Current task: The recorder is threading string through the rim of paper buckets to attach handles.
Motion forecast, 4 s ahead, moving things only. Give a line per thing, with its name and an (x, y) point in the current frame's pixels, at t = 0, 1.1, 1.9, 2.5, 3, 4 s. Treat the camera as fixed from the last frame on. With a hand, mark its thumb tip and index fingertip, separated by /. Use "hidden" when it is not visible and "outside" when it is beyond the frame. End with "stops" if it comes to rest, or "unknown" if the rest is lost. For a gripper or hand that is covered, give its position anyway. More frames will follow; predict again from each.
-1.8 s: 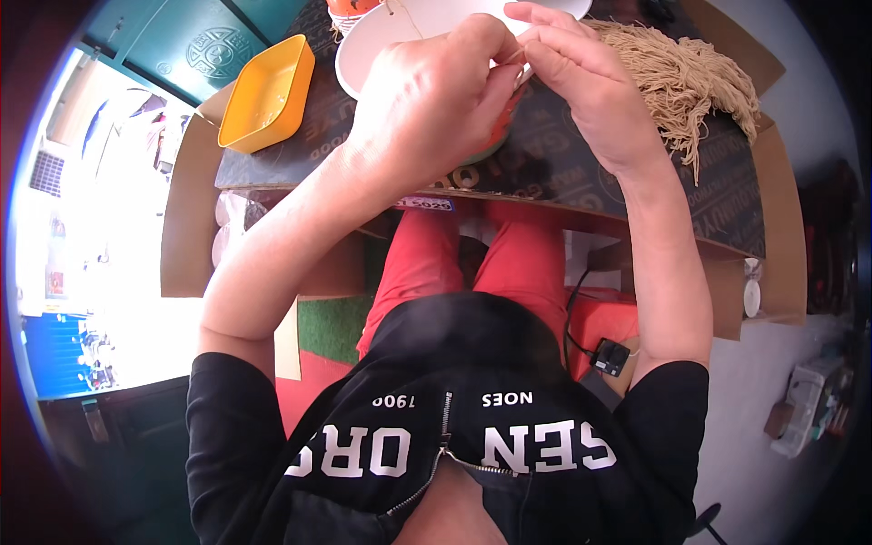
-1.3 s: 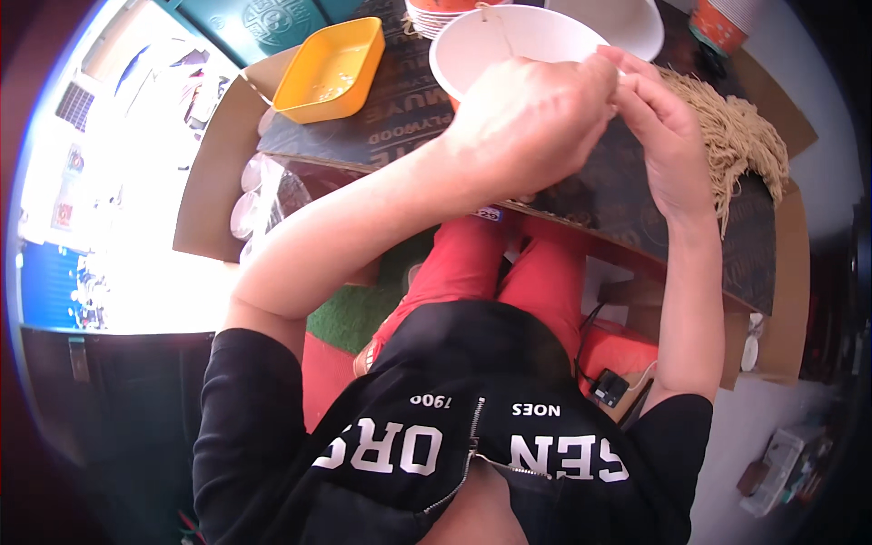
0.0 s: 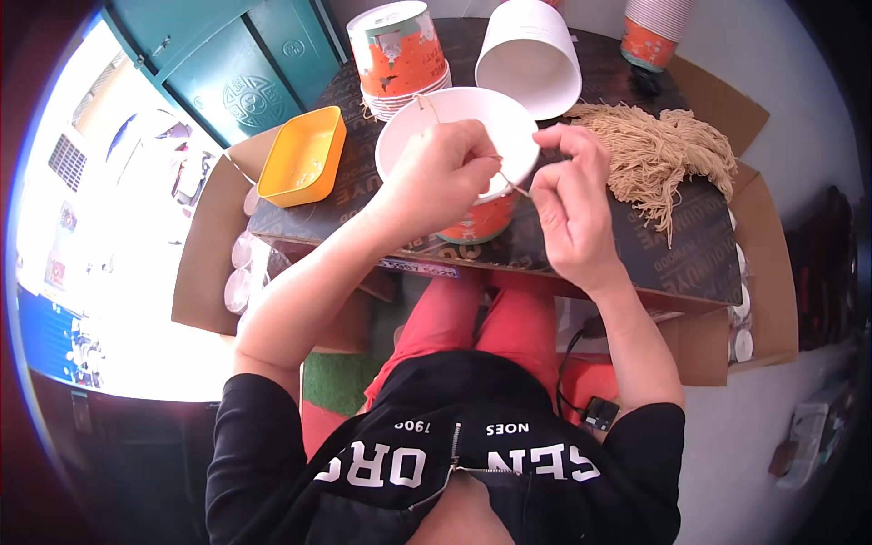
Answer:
orange paper bucket with white interior: (463, 150) (465, 140) (462, 152) (471, 139) (470, 137) (466, 132)
beige handle string: (515, 187) (497, 183) (517, 177) (520, 171) (513, 157) (524, 156)
left hand: (494, 165)/(485, 171) (479, 179)/(476, 176) (485, 175)/(485, 170) (485, 177)/(485, 172) (490, 188)/(493, 184) (503, 172)/(503, 167)
right hand: (532, 190)/(540, 191) (520, 183)/(522, 183) (534, 163)/(527, 169) (536, 168)/(539, 167) (524, 184)/(529, 175) (522, 191)/(522, 183)

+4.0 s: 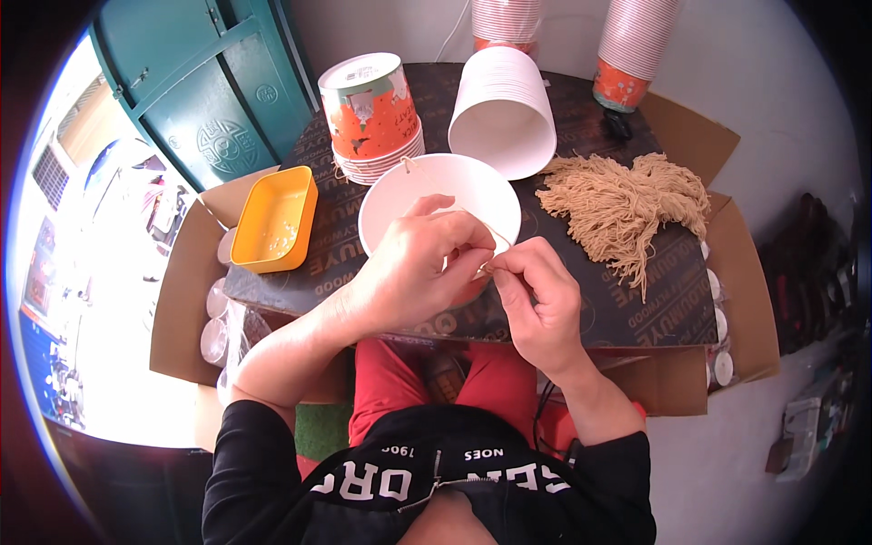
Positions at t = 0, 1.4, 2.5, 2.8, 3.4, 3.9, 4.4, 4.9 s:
beige handle string: (499, 238) (484, 230) (494, 230) (495, 232) (486, 232) (471, 229) (477, 241) (478, 238)
left hand: (479, 257)/(478, 253) (471, 281)/(472, 273) (462, 269)/(479, 252) (458, 272)/(463, 263) (454, 273)/(450, 272) (452, 279)/(459, 277) (449, 271)/(458, 267) (449, 270)/(457, 262)
right hand: (497, 273)/(497, 266) (488, 275)/(488, 275) (487, 279)/(491, 272) (487, 268)/(491, 268) (482, 266)/(486, 267) (476, 267)/(479, 265) (477, 282)/(476, 272) (477, 278)/(474, 279)

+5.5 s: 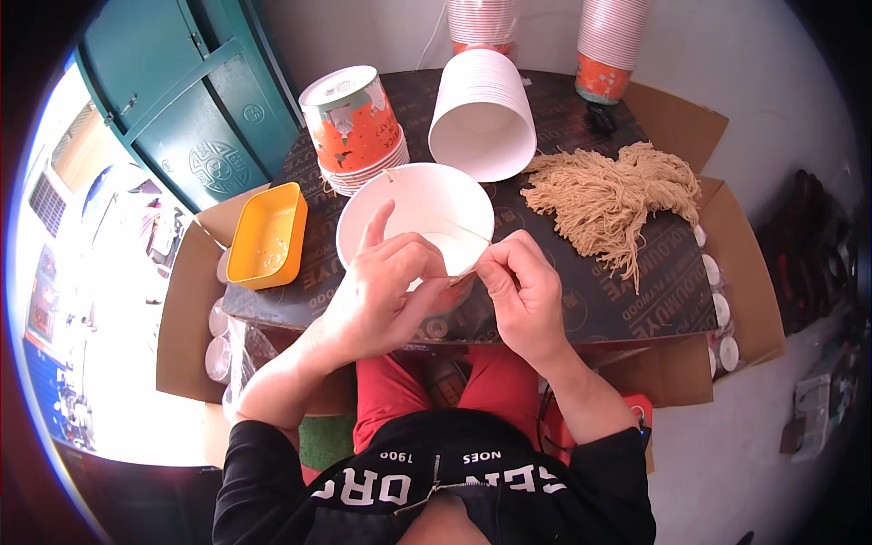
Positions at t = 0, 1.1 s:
left hand: (433, 282)/(429, 281) (357, 226)/(331, 208)
right hand: (477, 263)/(483, 266) (473, 285)/(482, 288)

